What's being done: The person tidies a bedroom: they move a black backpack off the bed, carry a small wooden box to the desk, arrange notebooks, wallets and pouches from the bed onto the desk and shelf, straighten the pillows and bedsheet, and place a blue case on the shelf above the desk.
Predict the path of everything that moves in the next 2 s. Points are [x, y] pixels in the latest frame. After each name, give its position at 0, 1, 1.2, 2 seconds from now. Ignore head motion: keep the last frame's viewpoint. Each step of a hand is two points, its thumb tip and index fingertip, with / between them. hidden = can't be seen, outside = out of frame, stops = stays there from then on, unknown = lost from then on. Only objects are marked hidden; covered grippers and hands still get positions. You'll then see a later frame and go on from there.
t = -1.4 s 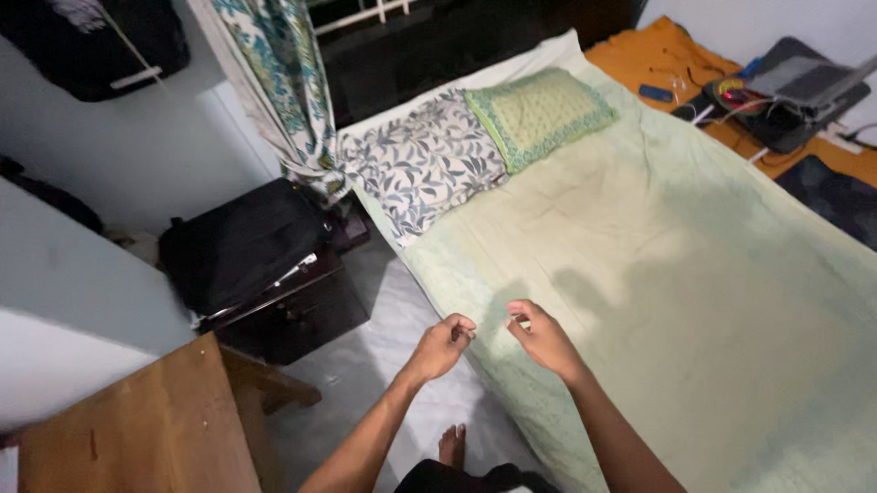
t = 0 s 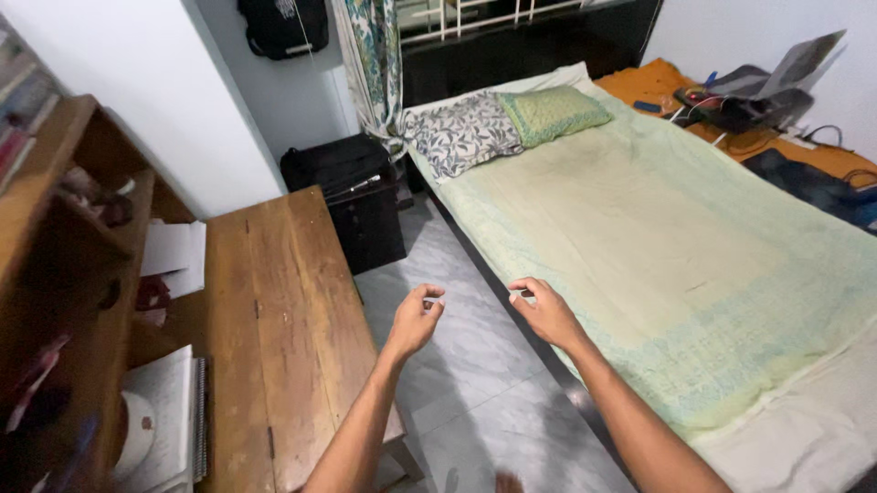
left hand: [441, 303]/[440, 292] outside outside outside
right hand: [513, 299]/[511, 288] outside outside outside

